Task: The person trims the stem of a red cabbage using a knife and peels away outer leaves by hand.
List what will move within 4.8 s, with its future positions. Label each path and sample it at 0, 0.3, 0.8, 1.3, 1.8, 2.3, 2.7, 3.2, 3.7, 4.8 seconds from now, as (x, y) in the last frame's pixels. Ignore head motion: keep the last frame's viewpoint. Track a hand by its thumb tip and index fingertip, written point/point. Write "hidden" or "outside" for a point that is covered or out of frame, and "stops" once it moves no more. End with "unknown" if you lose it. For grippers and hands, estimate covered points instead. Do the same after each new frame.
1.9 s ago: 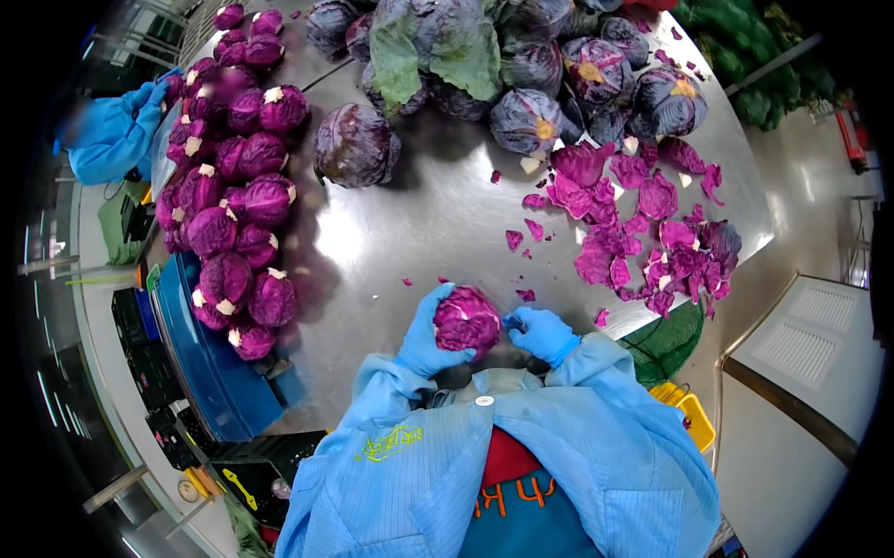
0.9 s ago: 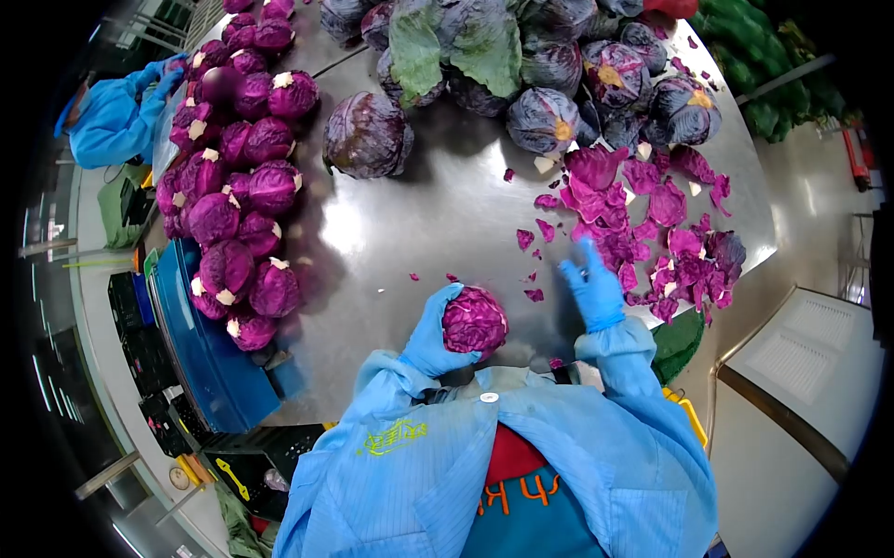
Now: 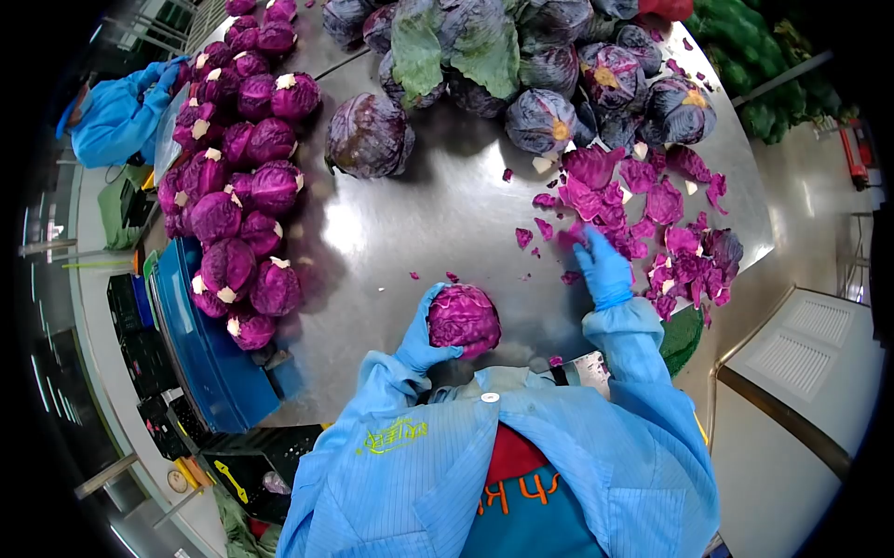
red cabbage head: (464, 319) (464, 319) (462, 316) (462, 315) (469, 312) (466, 314) (474, 313) (467, 305) (455, 304) (409, 321)
curved knife with wooden handle: hidden (505, 284) (505, 288) (537, 275) (535, 269) (533, 262) (590, 260) (569, 297) (530, 286) hidden
small torn purple leaf: (568, 239) (513, 240) stops
long purple cabbage leaf: hidden hidden hidden hidden hidden (515, 297) (541, 298) (529, 292) hidden hidden
left hand: (464, 353)/(443, 286) (463, 349)/(432, 287) (463, 319)/(458, 299) (465, 322)/(449, 295) (479, 331)/(441, 291) (469, 311)/(454, 288) (452, 312)/(470, 284) (438, 308)/(465, 279) (444, 319)/(428, 275) (353, 324)/(409, 293)
right hand: (575, 246)/(584, 227) (486, 310)/(496, 281) (481, 307)/(489, 290) (529, 280)/(532, 271) (473, 312)/(471, 260) (515, 282)/(510, 266) (560, 293)/(559, 260) (531, 293)/(553, 247) (479, 326)/(508, 289) (723, 319)/(731, 305)

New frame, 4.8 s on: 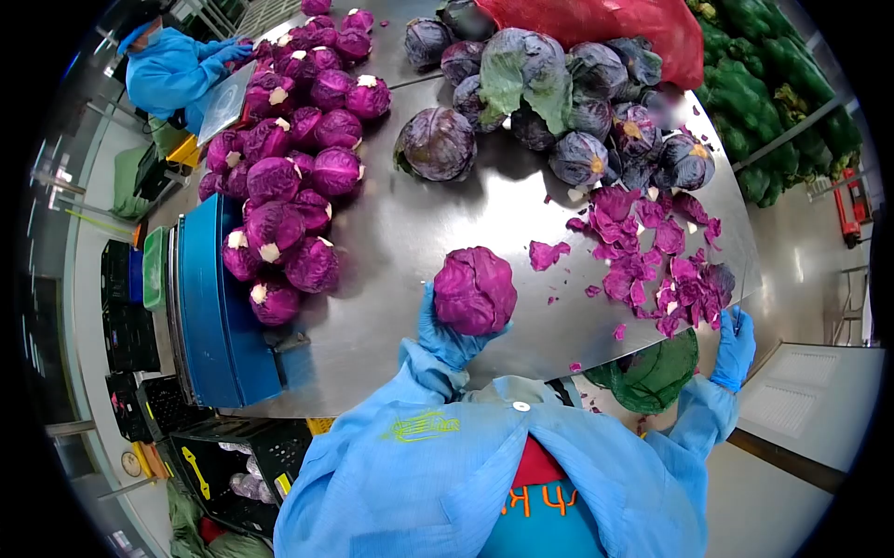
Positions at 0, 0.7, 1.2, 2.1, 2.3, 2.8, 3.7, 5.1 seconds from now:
red cabbage head: (474, 290) (479, 277) (478, 270) (496, 293) (494, 291) (494, 311) (478, 291) (556, 283)
curved knife with wooden handle: hidden (599, 289) (599, 289) (599, 289) (599, 289) (599, 289) (543, 259) (591, 286)
left hand: (423, 283)/(474, 268) (431, 277)/(473, 258) (433, 268)/(468, 255) (461, 279)/(491, 269) (462, 278)/(490, 269) (449, 291)/(497, 287) (463, 277)/(467, 274) (575, 302)/(538, 250)
right hand: (723, 315)/(729, 305) (519, 320)/(536, 287) (534, 286)/(534, 277) (611, 213)/(644, 173) (520, 315)/(524, 243) (602, 245)/(628, 202) (534, 268)/(532, 244) (587, 305)/(591, 288)

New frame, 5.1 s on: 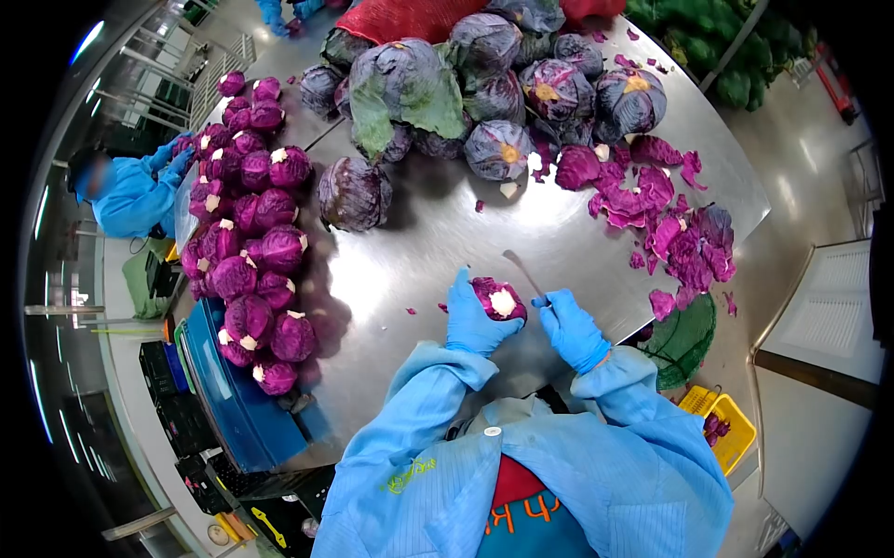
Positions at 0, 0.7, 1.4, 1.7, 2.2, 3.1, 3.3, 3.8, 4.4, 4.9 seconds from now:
red cabbage head: (496, 303) (485, 292) (488, 290) (483, 303) (481, 323) (480, 314) (481, 317) (482, 316) (497, 314) (473, 337)
curved knife with wooden handle: (539, 293) (514, 292) (503, 256) (530, 253) (502, 332) (497, 319) (495, 320) (502, 295) (490, 300) (601, 239)
left hand: (520, 317)/(468, 273) (498, 294)/(472, 267) (503, 303)/(488, 270) (498, 326)/(464, 274) (497, 350)/(455, 298) (507, 335)/(458, 296) (507, 335)/(457, 297) (506, 338)/(459, 292) (511, 323)/(484, 300) (494, 357)/(448, 302)
right hand: (536, 316)/(540, 295) (519, 303)/(536, 301) (504, 264)/(522, 270) (524, 252)/(531, 270) (504, 339)/(518, 338) (497, 322)/(524, 329) (494, 323)/(520, 325) (493, 310)/(501, 302) (496, 321)/(502, 311) (593, 253)/(605, 225)

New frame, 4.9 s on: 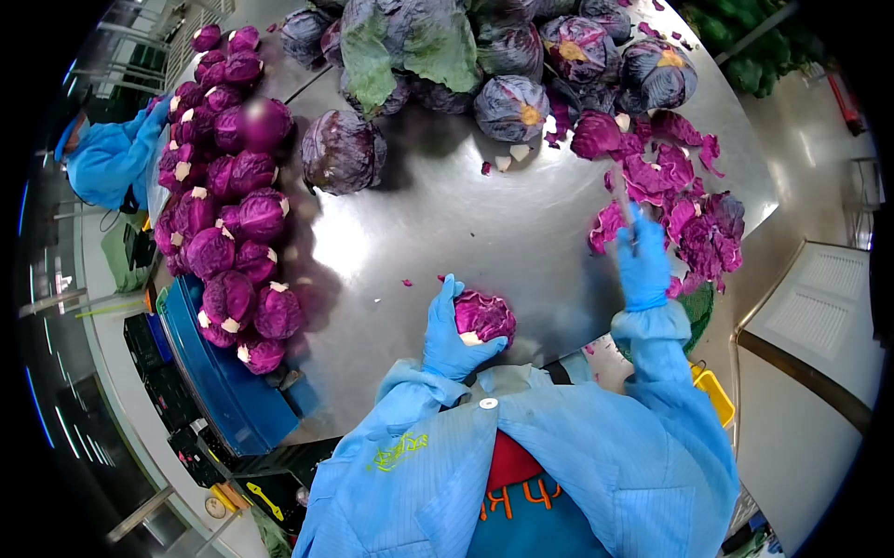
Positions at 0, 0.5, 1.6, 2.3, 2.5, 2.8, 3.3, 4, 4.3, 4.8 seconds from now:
red cabbage head: (482, 319) (455, 346) (473, 326) (483, 328) (477, 334) (482, 332) (466, 317) (475, 317) (461, 325) (447, 307)
curved knife with wooden handle: (627, 223) (485, 304) (500, 293) (499, 284) (490, 291) (539, 268) (492, 302) (535, 277) (598, 214) (542, 254)
broad purple cabbage leaf: hidden hidden hidden hidden (482, 308) (524, 304) (586, 139) stops
left hand: (504, 341)/(454, 281) (445, 342)/(448, 328) (470, 322)/(472, 302) (492, 335)/(455, 300) (488, 344)/(482, 305) (488, 364)/(472, 300) (480, 349)/(458, 285) (486, 351)/(459, 283) (452, 335)/(459, 291) (421, 307)/(444, 283)
right hand: (614, 235)/(630, 207) (473, 322)/(471, 320) (495, 310)/(501, 300) (496, 319)/(488, 282) (502, 318)/(491, 297) (533, 294)/(522, 286) (486, 318)/(475, 291) (515, 304)/(513, 292) (572, 225)/(573, 208) (544, 272)/(545, 241)

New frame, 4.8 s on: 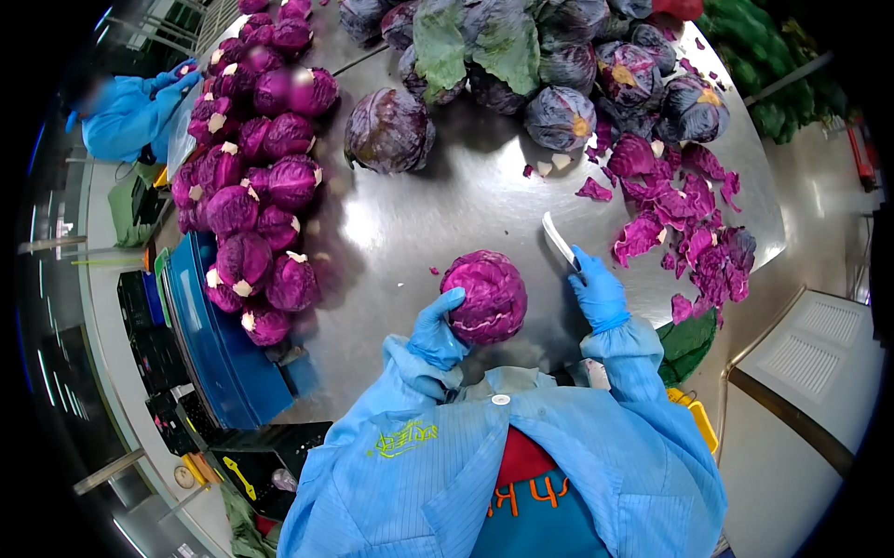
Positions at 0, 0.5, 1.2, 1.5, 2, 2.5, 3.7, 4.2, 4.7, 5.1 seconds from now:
red cabbage head: (483, 296) (484, 303) (480, 293) (489, 264) (483, 269) (488, 278) (479, 289) (481, 287) (475, 287) (468, 281)
left hand: (461, 290)/(481, 273) (476, 293)/(487, 288) (452, 279)/(475, 284) (499, 272)/(472, 246) (462, 259)/(483, 245) (487, 288)/(471, 252) (471, 322)/(463, 257) (485, 324)/(459, 253) (447, 308)/(474, 265) (484, 337)/(441, 241)
right hand: (571, 277)/(577, 248) (510, 324)/(515, 300) (502, 318)/(499, 268) (519, 273)/(519, 239) (504, 281)/(499, 236) (536, 266)/(532, 230) (497, 322)/(503, 272) (515, 298)/(517, 279) (503, 324)/(497, 270) (512, 312)/(517, 282)

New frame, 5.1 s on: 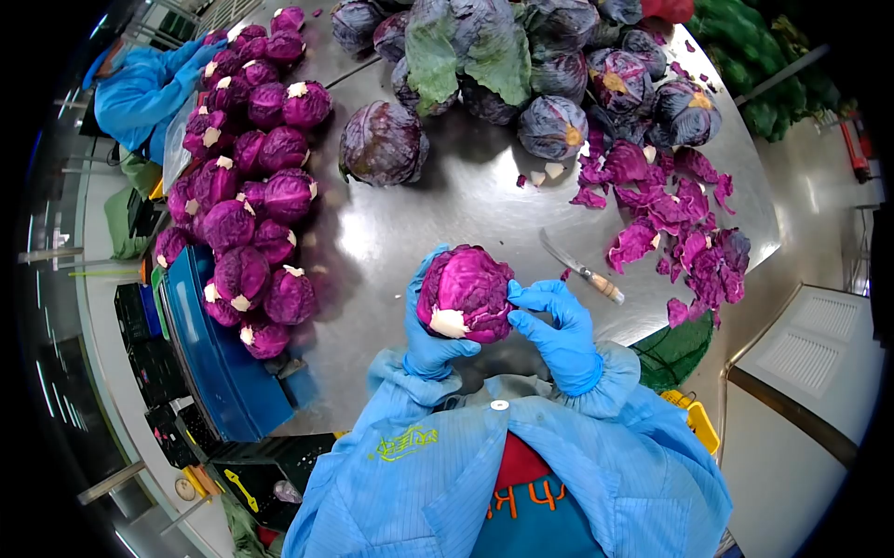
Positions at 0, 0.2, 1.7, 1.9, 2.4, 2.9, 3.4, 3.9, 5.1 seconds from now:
red cabbage head: (465, 294) (468, 296) (468, 294) (455, 288) (507, 363) (511, 384) (502, 388) (499, 381) (493, 398)
left hand: (481, 350)/(437, 255) (486, 350)/(440, 258) (426, 310)/(462, 266) (400, 292)/(466, 267) (474, 390)/(467, 321) (480, 397)/(511, 380) (470, 398)/(491, 388) (466, 380)/(498, 359) (464, 416)/(463, 407)
right hand: (509, 324)/(513, 294) (508, 327)/(511, 290) (523, 301)/(521, 257) (543, 273)/(541, 239) (522, 413)/(507, 320) (521, 428)/(500, 355) (513, 429)/(487, 357) (513, 421)/(488, 352) (509, 433)/(471, 368)

